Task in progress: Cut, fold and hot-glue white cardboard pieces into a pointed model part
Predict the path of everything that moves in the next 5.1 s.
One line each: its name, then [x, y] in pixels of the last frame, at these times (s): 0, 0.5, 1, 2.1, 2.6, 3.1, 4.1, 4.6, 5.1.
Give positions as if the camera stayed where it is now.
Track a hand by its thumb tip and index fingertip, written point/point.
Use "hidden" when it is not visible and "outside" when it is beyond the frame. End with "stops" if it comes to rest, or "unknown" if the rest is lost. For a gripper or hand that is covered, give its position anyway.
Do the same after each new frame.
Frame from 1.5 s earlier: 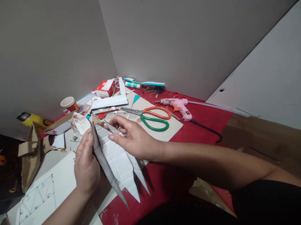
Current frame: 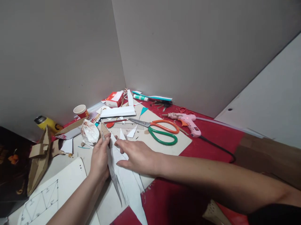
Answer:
scissors with green and orange handles: [150, 125] [150, 125] [150, 125] [150, 127] [156, 128] [165, 129] [142, 112] [141, 114] [146, 110]
white and teal leaf-shaped cardboard piece: [129, 182] [121, 153] [91, 137] [124, 177] [119, 176] [116, 185] [118, 111] [118, 112] [121, 106]
brown leaf-shaped cardboard piece: [104, 130] [104, 130] [104, 130] [104, 130] [104, 130] [104, 130] [104, 130] [106, 138] [90, 124]
left hand: [111, 137]/[111, 133] [94, 130]/[89, 124] [114, 140]/[123, 148] [124, 153]/[120, 147] [118, 145]/[117, 145] [125, 152]/[129, 146] [98, 124]/[97, 124] [106, 124]/[105, 123] [85, 104]/[85, 106]
right hand: [119, 163]/[116, 147] [128, 126]/[131, 129] [130, 126]/[128, 122] [155, 130]/[155, 129] unknown

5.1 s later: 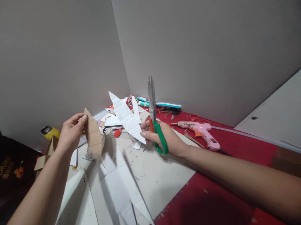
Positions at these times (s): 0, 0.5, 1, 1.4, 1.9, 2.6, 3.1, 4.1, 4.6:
scissors with green and orange handles: [153, 121] [166, 135] [162, 142] [166, 133] [163, 133] [170, 135] [174, 137] [175, 136] [169, 136]
white and teal leaf-shaped cardboard piece: [127, 117] [121, 177] [130, 186] [135, 175] [140, 176] [143, 181] [145, 182] [144, 181] [132, 150]
brown leaf-shaped cardboard piece: [94, 137] [119, 150] [138, 199] [139, 194] [146, 190] [134, 167] hidden hidden hidden
left hand: [89, 116]/[90, 117] [122, 146]/[121, 141] [139, 157]/[139, 148] [138, 160]/[137, 147] [137, 165]/[138, 152] [141, 167]/[141, 164] [143, 170]/[144, 167] [143, 169]/[141, 167] [124, 167]/[130, 157]
right hand: [139, 134]/[142, 130] [149, 150]/[144, 142] [143, 147]/[146, 139] [144, 147]/[144, 134] [143, 151]/[145, 146] [147, 151]/[150, 149] [148, 152]/[151, 149] [148, 152]/[148, 150] [147, 151]/[147, 153]

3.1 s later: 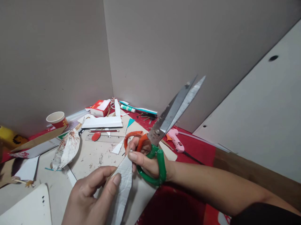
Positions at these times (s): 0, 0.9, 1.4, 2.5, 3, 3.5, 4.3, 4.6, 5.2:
scissors with green and orange handles: [153, 141] [154, 140] [149, 140] [140, 144] [127, 154] [120, 156] [115, 164] [116, 165] [118, 165]
white and teal leaf-shaped cardboard piece: [122, 193] [122, 192] [111, 156] [127, 207] [99, 191] [94, 185] [92, 177] [93, 180] [94, 181]
left hand: [121, 178]/[122, 175] [122, 177]/[119, 175] [99, 177]/[107, 164] [135, 169]/[126, 168] [80, 151]/[70, 146] [63, 149]/[56, 143] [61, 158]/[44, 158] [62, 159]/[40, 163] [63, 160]/[42, 163]
right hand: [128, 157]/[131, 154] [128, 157]/[128, 155] [127, 156]/[127, 159] [126, 174]/[132, 162] [118, 173]/[129, 164] [116, 174]/[127, 162] [117, 183]/[123, 159] [118, 185]/[123, 160] [117, 183]/[125, 161]

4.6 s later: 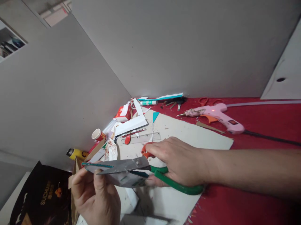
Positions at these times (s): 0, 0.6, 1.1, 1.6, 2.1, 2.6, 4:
white and teal leaf-shaped cardboard piece: [122, 179] [123, 180] [123, 185] [129, 190] [128, 190] [132, 187] [134, 182]
left hand: [99, 167]/[89, 170] [99, 168]/[90, 170] [98, 173]/[88, 178] [100, 174]/[93, 177] [102, 174]/[91, 178] [107, 172]/[99, 175] [108, 167]/[103, 171]
right hand: [147, 182]/[151, 159] [146, 181]/[154, 160] [150, 186]/[155, 168] [154, 178]/[149, 162] [152, 179]/[151, 163] [148, 176]/[149, 163] [149, 174]/[151, 161]

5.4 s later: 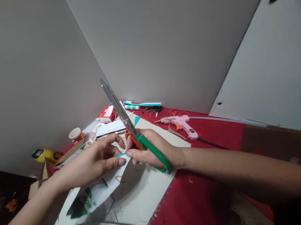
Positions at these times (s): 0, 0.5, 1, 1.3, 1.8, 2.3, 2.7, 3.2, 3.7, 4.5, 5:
scissors with green and orange handles: [133, 133] [149, 126] [139, 141] [130, 146] [125, 154] stops
white and teal leaf-shaped cardboard piece: [100, 189] [101, 153] [85, 161] [52, 166] [26, 174] [12, 181] [14, 180] [15, 178] [16, 177] [24, 172] [35, 171]
left hand: [125, 165]/[125, 150] [127, 160]/[125, 161] [108, 152]/[106, 153] [82, 153]/[76, 154] [70, 155]/[61, 158] [70, 158]/[61, 157] [72, 159]/[63, 160] [69, 159]/[66, 162] [70, 158]/[60, 155] [79, 159]/[73, 162] [82, 157]/[78, 164]
right hand: [126, 155]/[131, 151] [129, 136]/[135, 135] [127, 154]/[132, 151] [126, 163]/[134, 151] [125, 174]/[130, 153] [126, 172]/[131, 151] [127, 172]/[130, 152] [127, 174]/[131, 155] [127, 173]/[134, 156] [126, 173]/[134, 156] [126, 170]/[134, 156]

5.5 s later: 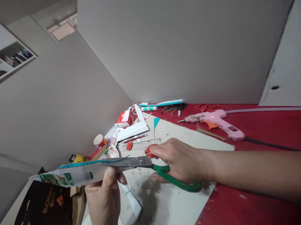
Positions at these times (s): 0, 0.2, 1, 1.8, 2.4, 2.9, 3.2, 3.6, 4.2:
scissors with green and orange handles: [150, 162] [149, 163] [150, 167] [148, 134] [150, 134] [152, 132] [155, 122] [156, 123] [160, 122]
white and teal leaf-shaped cardboard piece: [81, 174] [80, 174] [84, 174] [126, 180] [153, 183] [137, 169] [136, 167] [137, 161] [117, 147]
brown leaf-shaped cardboard piece: hidden hidden hidden hidden [173, 194] [162, 168] [161, 163] [162, 166] [158, 165]
right hand: [149, 179]/[156, 162] [150, 179]/[156, 163] [149, 184]/[155, 168] [142, 155]/[153, 162] [146, 160]/[151, 152] [148, 148]/[153, 143] [149, 141]/[153, 139] [148, 143]/[153, 140] [148, 137]/[153, 137]

